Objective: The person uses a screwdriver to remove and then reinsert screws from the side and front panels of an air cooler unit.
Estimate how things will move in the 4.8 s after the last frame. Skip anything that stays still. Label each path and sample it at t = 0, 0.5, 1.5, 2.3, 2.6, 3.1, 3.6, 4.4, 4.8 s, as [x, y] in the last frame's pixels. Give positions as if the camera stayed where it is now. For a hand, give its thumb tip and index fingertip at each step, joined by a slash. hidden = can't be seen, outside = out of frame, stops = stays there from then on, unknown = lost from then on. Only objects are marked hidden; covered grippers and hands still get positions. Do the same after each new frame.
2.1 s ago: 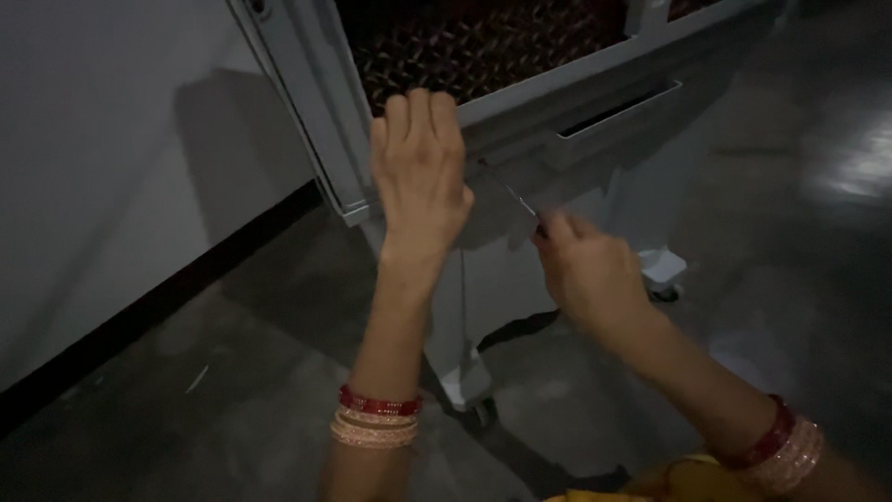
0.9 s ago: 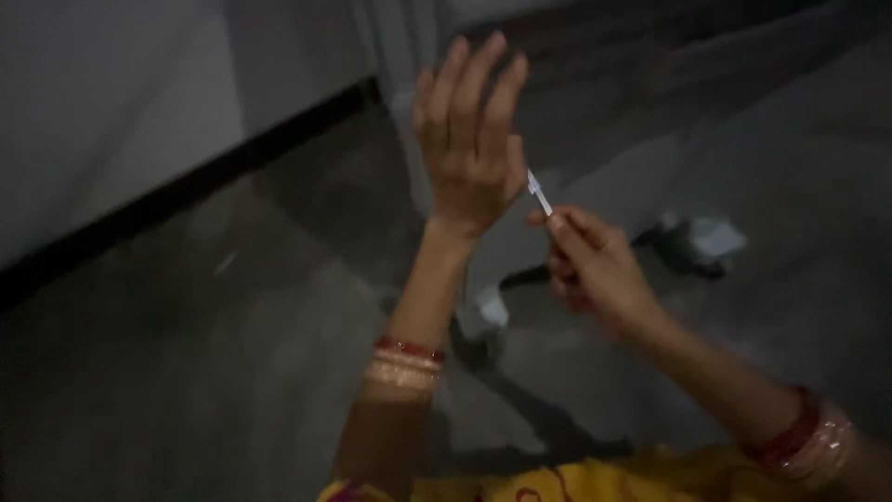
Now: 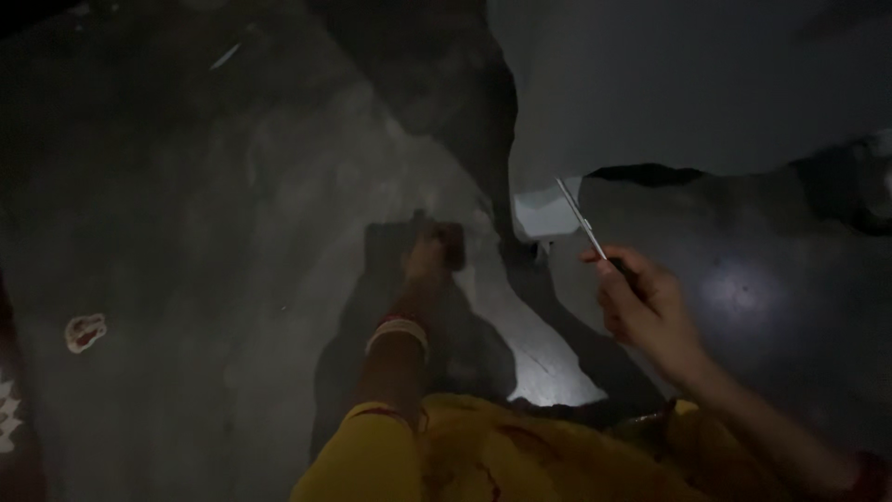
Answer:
screwdriver with dark green handle: [601, 252] [618, 242] [757, 205] [779, 195] [782, 200] [778, 200] [773, 201] hidden hidden
grey wheeled air cooler: [697, 70] [697, 70] [697, 70] outside outside outside outside stops
left hand: [443, 258]/[443, 247] [457, 256]/[453, 257] [627, 217]/[620, 235] [658, 128]/[662, 175] [653, 126]/[663, 165] [622, 110]/[639, 127] [566, 139]/[587, 144] outside unknown
right hand: [603, 270]/[583, 265] [618, 261]/[599, 250] [784, 173]/[750, 176] [765, 174]/[750, 180] [748, 191]/[744, 199] [765, 264]/[773, 240] [791, 192]/[796, 159] unknown

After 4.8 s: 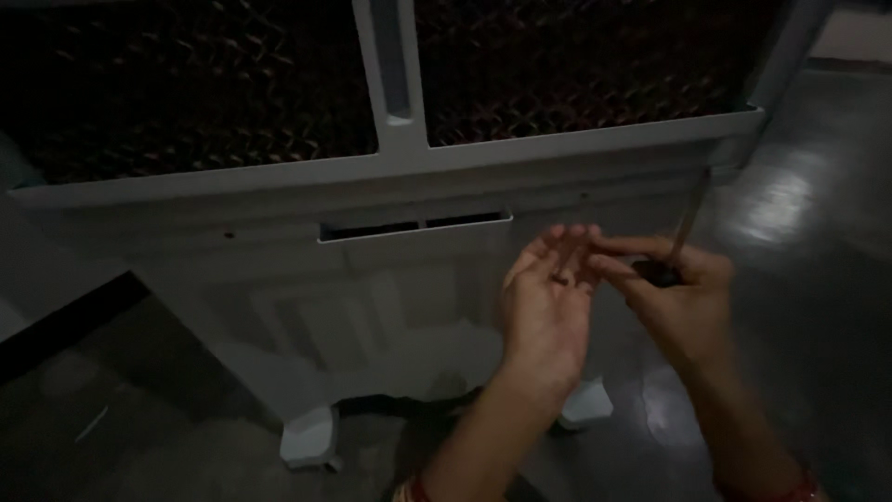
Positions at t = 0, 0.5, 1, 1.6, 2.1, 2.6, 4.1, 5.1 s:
screwdriver with dark green handle: [672, 257] [640, 216] [635, 223] [619, 236] [585, 230] [579, 218] stops
small dark screw: [591, 248] [580, 197] [575, 201] [576, 203] [581, 203] hidden hidden hidden
left hand: [551, 244]/[559, 232] [516, 218]/[525, 230] [509, 228]/[533, 213] [520, 221]/[536, 228] [527, 229]/[539, 216] [529, 226]/[542, 226] [543, 221]/[557, 235] [551, 222]/[566, 240]
right hand: [600, 258]/[604, 235] [586, 212]/[597, 198] [583, 211]/[591, 198] [585, 207]/[596, 203] [584, 210]/[594, 208] [584, 205]/[597, 213] stops

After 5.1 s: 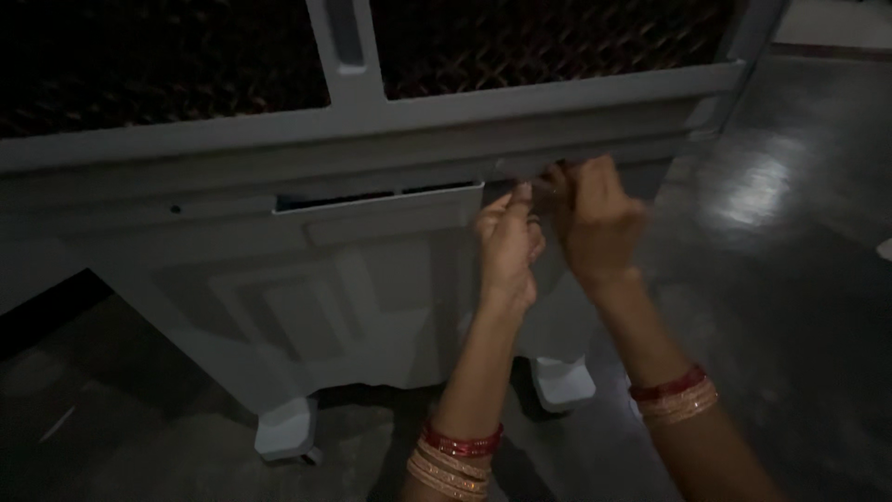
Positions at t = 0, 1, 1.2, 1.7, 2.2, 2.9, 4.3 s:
screwdriver with dark green handle: [549, 187] [673, 191] [680, 214] [652, 243] [617, 255] [612, 259] [629, 245]
left hand: [524, 187]/[540, 205] [558, 178]/[568, 172] [556, 177]/[565, 176] [548, 181]/[555, 175] [553, 186]/[562, 180] [555, 179]/[568, 174] [564, 177]/[592, 178]
right hand: [555, 168]/[572, 180] [647, 222]/[660, 215] [682, 248]/[665, 226] [649, 268]/[643, 227] [619, 276]/[620, 240] [615, 282]/[613, 249] [646, 257]/[622, 244]

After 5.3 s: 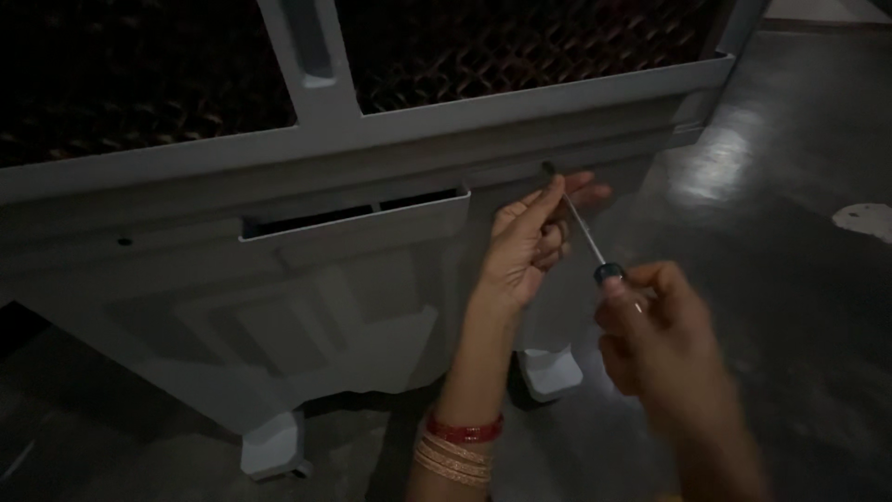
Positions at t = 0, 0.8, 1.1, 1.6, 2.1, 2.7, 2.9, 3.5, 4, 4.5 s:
screwdriver with dark green handle: [601, 259] [601, 258] [602, 256] [598, 255] [596, 254] [606, 254] [588, 261] [582, 261] stops
right hand: [610, 282]/[619, 283] [624, 275]/[619, 295] [609, 277]/[600, 291] [608, 275]/[614, 277] [605, 282]/[612, 278] [615, 276]/[610, 277] [592, 286]/[609, 281] [584, 286]/[590, 285] [579, 283]/[602, 278] [588, 280]/[599, 281]

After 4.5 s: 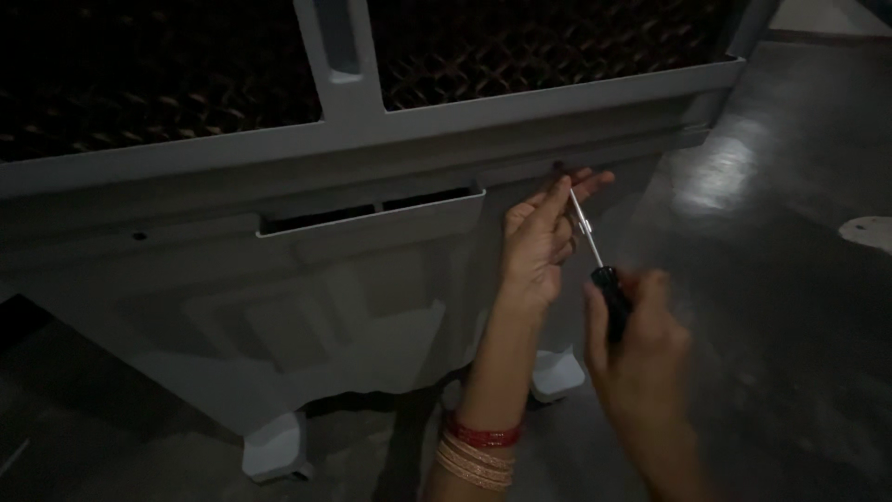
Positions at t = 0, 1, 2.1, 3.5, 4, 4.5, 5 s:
screwdriver with dark green handle: [599, 261] [599, 259] [599, 258] [619, 248] [606, 243] [612, 258] [613, 249]
left hand: [564, 178]/[589, 178] [560, 175]/[587, 175] [563, 174]/[590, 183] [486, 213]/[461, 203] [469, 142]/[478, 102] stops
right hand: [607, 278]/[617, 280] [611, 278]/[610, 288] [619, 277]/[590, 269] [649, 258]/[625, 249] [598, 288]/[608, 247] [616, 275]/[615, 273] [620, 270]/[623, 258]

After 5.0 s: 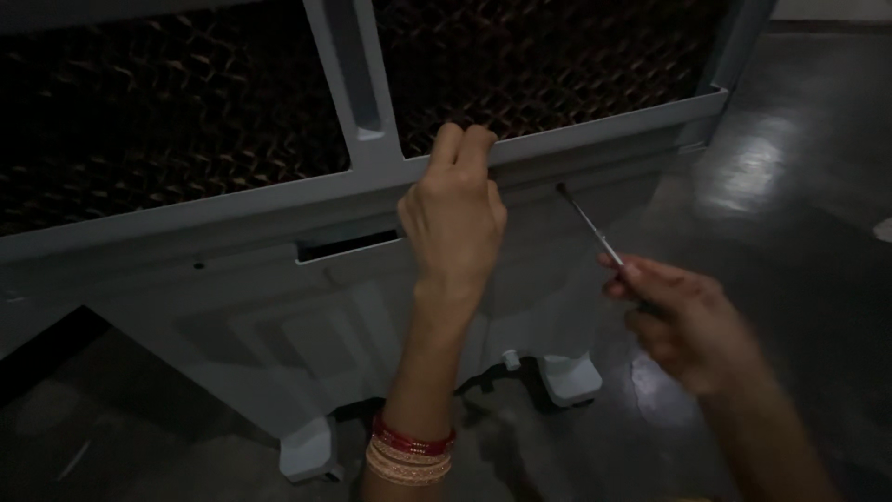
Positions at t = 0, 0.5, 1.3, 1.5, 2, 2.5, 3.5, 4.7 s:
right hand: [624, 281]/[628, 269] [608, 300]/[620, 271] [625, 278]/[622, 254] [612, 287]/[619, 257] [623, 273]/[621, 254] [641, 261]/[621, 252] [623, 281]/[605, 263] [613, 286]/[621, 265]

